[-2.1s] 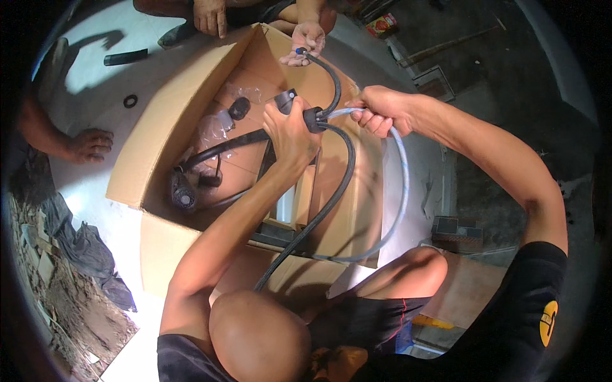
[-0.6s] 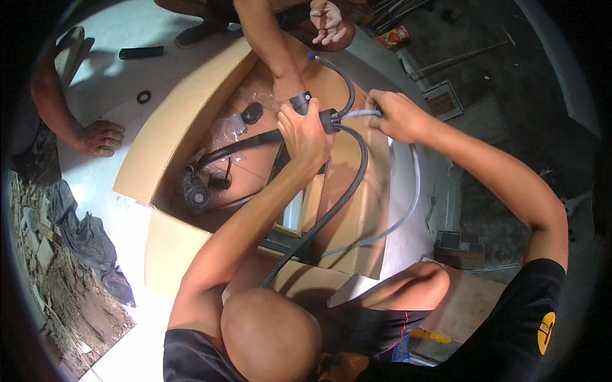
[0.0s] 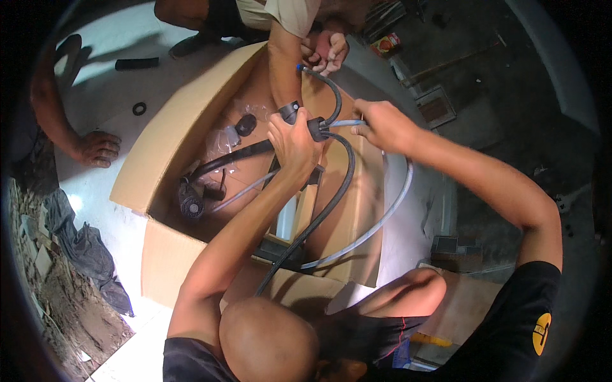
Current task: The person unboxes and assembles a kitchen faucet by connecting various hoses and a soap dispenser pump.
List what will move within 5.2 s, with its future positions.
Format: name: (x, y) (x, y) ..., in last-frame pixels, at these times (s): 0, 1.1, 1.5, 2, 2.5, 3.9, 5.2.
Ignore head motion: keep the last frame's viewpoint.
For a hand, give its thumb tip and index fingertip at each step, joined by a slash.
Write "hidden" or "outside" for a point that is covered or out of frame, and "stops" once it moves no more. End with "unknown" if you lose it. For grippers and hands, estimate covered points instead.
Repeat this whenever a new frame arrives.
black kitchen faucet with black hoses: (312, 128) (297, 99) (298, 103) (300, 106) (301, 107) (219, 78) (233, 70)
blue-gray braided supply hose: (402, 196) (379, 169) (395, 171) (399, 172) (429, 173) (170, 124) (194, 112)
left hand: (324, 133)/(307, 115) (309, 113)/(291, 90) (310, 117)/(293, 95) (309, 123)/(295, 98) (312, 122)/(296, 98) (238, 80)/(224, 74) (242, 86)/(245, 63)
right hand: (355, 120)/(361, 115) (333, 78)/(342, 74) (345, 91)/(343, 80) (339, 95)/(343, 86) (333, 89)/(337, 88) (355, 127)/(357, 125) (376, 149)/(379, 142)

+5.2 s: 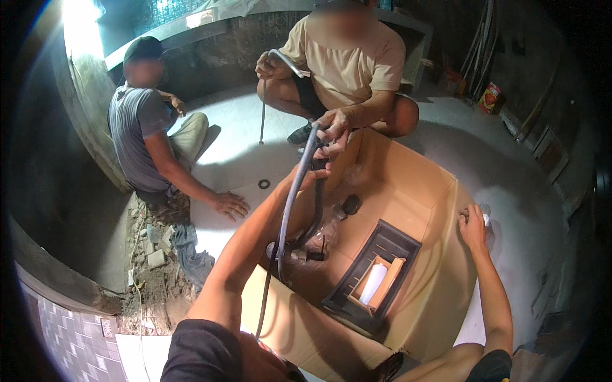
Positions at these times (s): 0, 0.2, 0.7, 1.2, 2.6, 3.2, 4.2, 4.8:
black kitchen faucet with black hoses: (320, 159) (326, 156) (332, 156) (334, 157) (339, 157) (338, 160) (330, 163) (332, 163)
blue-gray braided supply hose: (294, 191) (323, 186) (343, 194) (354, 190) (368, 187) (368, 192) (344, 196) (344, 200)
left hand: (329, 171)/(329, 153) (337, 172)/(340, 149) (338, 170)/(331, 151) (340, 171)/(329, 151) (345, 170)/(334, 152) (344, 174)/(332, 155) (338, 174)/(328, 155) (340, 171)/(333, 157)
right hand: (464, 218)/(466, 210) (466, 220)/(469, 210) (465, 225)/(470, 212) (461, 231)/(465, 216) (460, 235)/(463, 222) (458, 237)/(458, 223) stops

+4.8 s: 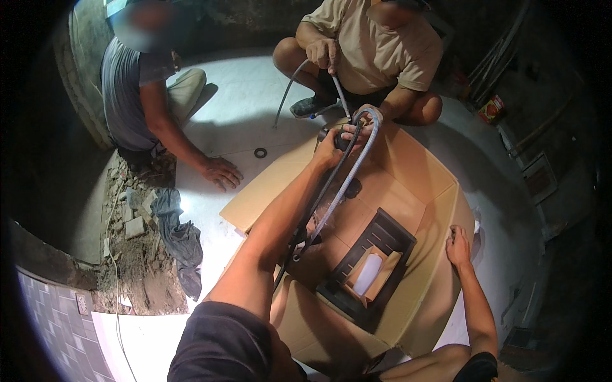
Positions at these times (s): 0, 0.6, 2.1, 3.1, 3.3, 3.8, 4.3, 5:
black kitchen faucet with black hoses: (341, 140) (342, 140) (336, 142) (339, 143) (340, 144) (336, 142) (330, 142) (355, 152)
blue-gray braided supply hose: (347, 181) (347, 180) (340, 171) (335, 170) (337, 172) (335, 172) (324, 171) (368, 187)
left hand: (348, 151)/(343, 134) (352, 151)/(343, 133) (344, 155)/(338, 134) (348, 157)/(340, 135) (348, 156)/(339, 133) (348, 151)/(343, 134) (345, 154)/(339, 131) (358, 166)/(353, 142)

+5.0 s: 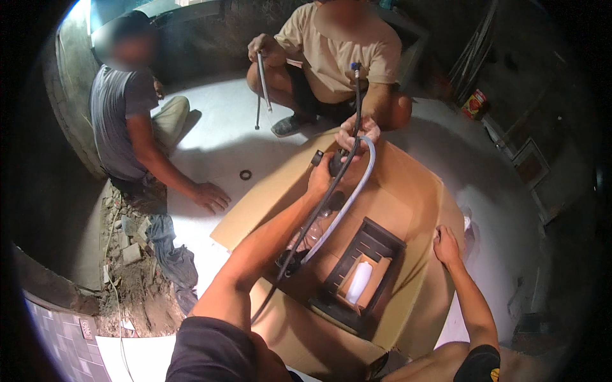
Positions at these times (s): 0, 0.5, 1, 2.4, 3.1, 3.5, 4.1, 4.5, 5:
black kitchen faucet with black hoses: (337, 164) (349, 160) (353, 162) (384, 182) (337, 116) stops
blue-gray braided supply hose: (352, 198) (379, 204) (383, 209) (416, 254) (349, 208) stops
left hand: (338, 178)/(331, 155) (352, 175)/(347, 150) (352, 178)/(347, 155) (377, 197)/(386, 176) (219, 98)/(221, 96) (194, 172)/(189, 168) (218, 188)/(230, 198) (216, 190)/(228, 198) (219, 208)/(223, 208)
right hand: (439, 237)/(439, 229) (439, 240)/(439, 232) (439, 240)/(439, 232) (437, 242)/(438, 233) (440, 241)/(443, 234) (442, 249)/(446, 242) stops

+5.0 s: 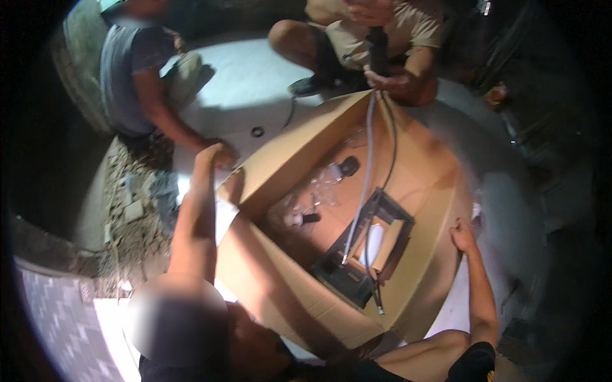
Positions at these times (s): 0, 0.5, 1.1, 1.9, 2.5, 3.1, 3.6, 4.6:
black kitchen faucet with black hoses: (378, 53) (378, 53) (378, 53) (378, 53) (378, 53) (366, 78) (366, 76) (420, 94)
left hand: (228, 164)/(232, 165) (228, 169)/(228, 165) (261, 126)/(256, 124) (310, 182)/(313, 178) (307, 76)/(314, 61) (306, 85)/(296, 85) (310, 109)/(316, 105) (369, 116)/(374, 121)
right hand: (454, 229)/(458, 227) (454, 229)/(458, 228) (454, 230)/(457, 224) (449, 232)/(454, 226) (384, 287)/(378, 281) (489, 184)/(481, 171) (466, 113)/(458, 117) (384, 134)/(386, 131)

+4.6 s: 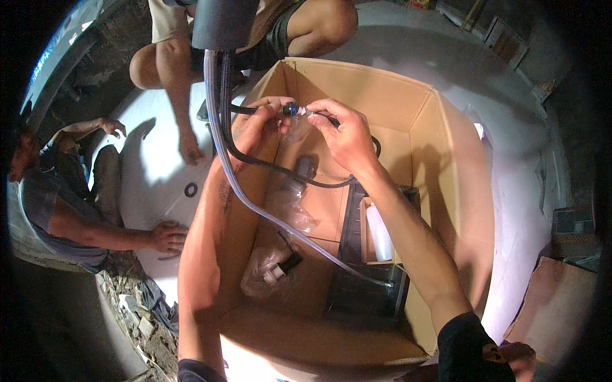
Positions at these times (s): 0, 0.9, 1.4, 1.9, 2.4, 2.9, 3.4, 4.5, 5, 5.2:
black kitchen faucet with black hoses: (225, 21) (240, 24) (253, 29) (283, 27) (316, 31) (383, 44) hidden hidden hidden hidden
blue-gray braided supply hose: (251, 204) (251, 204) (251, 204) (251, 204) (251, 204) (260, 292) outside outside hidden (559, 335)
left hand: (276, 106)/(290, 104) (279, 133)/(284, 128) (273, 134)/(296, 136) (279, 140)/(284, 138) (295, 158)/(289, 118) (158, 299)/(138, 270) unknown
right hand: (312, 117)/(312, 110) (285, 142)/(291, 135) (317, 146)/(319, 139) (309, 154)/(310, 146) (318, 149)/(316, 123) outside unknown

